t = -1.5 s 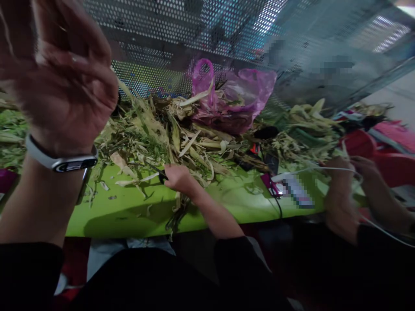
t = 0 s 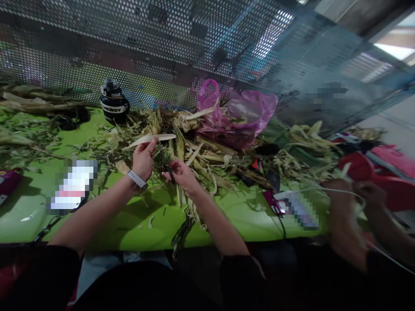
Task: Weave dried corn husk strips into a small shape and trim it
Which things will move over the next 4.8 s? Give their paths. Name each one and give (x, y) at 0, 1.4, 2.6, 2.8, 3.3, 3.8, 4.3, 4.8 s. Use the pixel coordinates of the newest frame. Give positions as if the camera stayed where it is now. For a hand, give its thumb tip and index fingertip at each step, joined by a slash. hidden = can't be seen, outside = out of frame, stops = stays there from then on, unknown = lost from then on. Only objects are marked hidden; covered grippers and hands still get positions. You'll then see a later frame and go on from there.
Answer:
pale corn husk strip: (153, 139) (152, 144) (102, 108) (108, 108) (139, 134) (150, 129) (148, 136) (157, 158)
black-handled scissors: (171, 172) (171, 167) (165, 173) (164, 171) (166, 173) (176, 165) (169, 173) hidden
left hand: (157, 138)/(152, 142) (162, 146)/(159, 147) (83, 104)/(84, 119) (88, 105)/(89, 121) (125, 133)/(119, 141) (132, 134)/(130, 144) (154, 146)/(152, 145) (158, 170)/(156, 173)
right hand: (164, 176)/(172, 166) (167, 172)/(170, 166) (165, 177)/(163, 172) (162, 175)/(161, 170) (177, 177)/(160, 177) (170, 166)/(166, 164) (172, 179)/(171, 171) (165, 177)/(161, 170)

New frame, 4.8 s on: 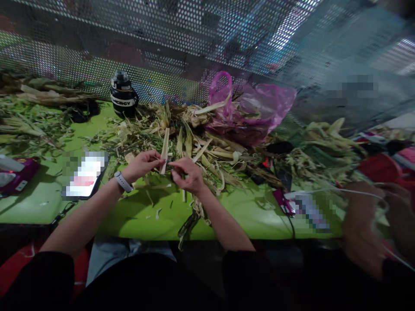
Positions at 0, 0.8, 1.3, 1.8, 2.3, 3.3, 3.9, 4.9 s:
pale corn husk strip: (165, 150) (175, 159) (180, 163) (168, 151) (164, 148) (164, 149) (170, 151) (166, 146)
left hand: (167, 162)/(164, 165) (168, 161)/(168, 157) (172, 177)/(175, 166) (171, 170)/(166, 171) (169, 166)/(164, 167) (168, 162)/(168, 164) (168, 166)/(167, 164) (169, 169)/(170, 165)
right hand: (173, 170)/(169, 163) (179, 161)/(181, 160) (181, 162)/(182, 162) (181, 163)/(181, 152) (169, 174)/(167, 172) (170, 169)/(173, 164) (171, 172)/(170, 170) (170, 169)/(175, 161)

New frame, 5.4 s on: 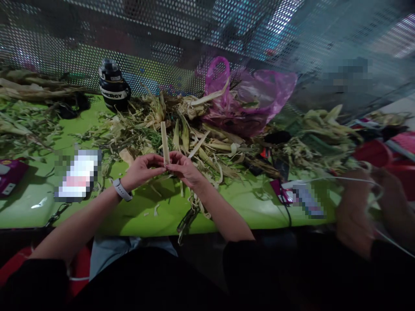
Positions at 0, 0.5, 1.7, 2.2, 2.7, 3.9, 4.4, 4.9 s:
left hand: (167, 171)/(166, 163) (165, 168)/(163, 163) (161, 163)/(160, 159) (162, 166)/(159, 162) (164, 164)/(162, 161) (163, 165)/(160, 165) (167, 164)/(164, 165) (169, 169)/(167, 166)
right hand: (167, 167)/(168, 157) (167, 166)/(168, 158) (168, 166)/(164, 164) (168, 166)/(164, 166) (169, 162)/(168, 162) (168, 165)/(167, 165) (169, 163)/(172, 154) (171, 162)/(173, 154)

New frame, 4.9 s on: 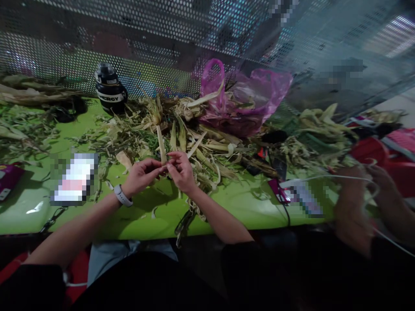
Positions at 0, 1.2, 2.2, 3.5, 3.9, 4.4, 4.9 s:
pale corn husk strip: (161, 146) (161, 145) (162, 149) (161, 150) (158, 151) (163, 152) (163, 162)
right hand: (167, 164)/(169, 156) (165, 165)/(167, 165) (164, 166)/(167, 165) (165, 166)/(169, 155) (166, 166)/(166, 161) stops

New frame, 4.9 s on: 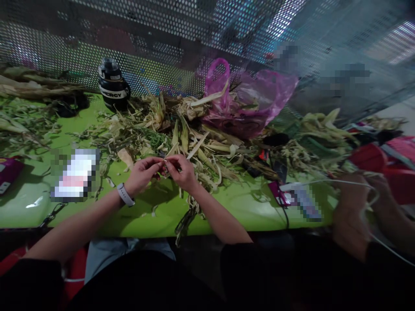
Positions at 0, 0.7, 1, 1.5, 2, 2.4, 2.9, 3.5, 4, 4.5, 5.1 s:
pale corn husk strip: (165, 161) (165, 159) (162, 152) (164, 152) (163, 151) (163, 151) (168, 155) (167, 154) (165, 157) (164, 155) (160, 153)
right hand: (167, 164)/(166, 160) (167, 164)/(164, 157) (163, 168)/(159, 164) (166, 167)/(160, 166) (167, 168)/(161, 164) (167, 166)/(165, 164) (167, 166)/(171, 160) (168, 163)/(170, 169) (169, 162)/(169, 167) (168, 161)/(171, 169) (167, 166)/(165, 163)

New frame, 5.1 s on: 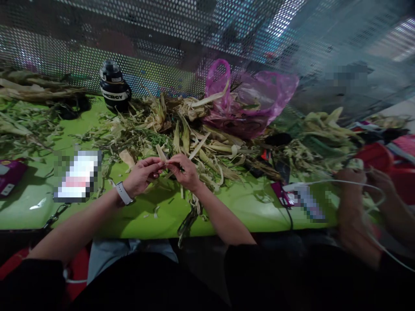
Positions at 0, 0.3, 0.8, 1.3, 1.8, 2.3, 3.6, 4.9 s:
pale corn husk strip: (161, 155) (161, 155) (166, 157) (162, 156) (163, 155) (166, 162) stops

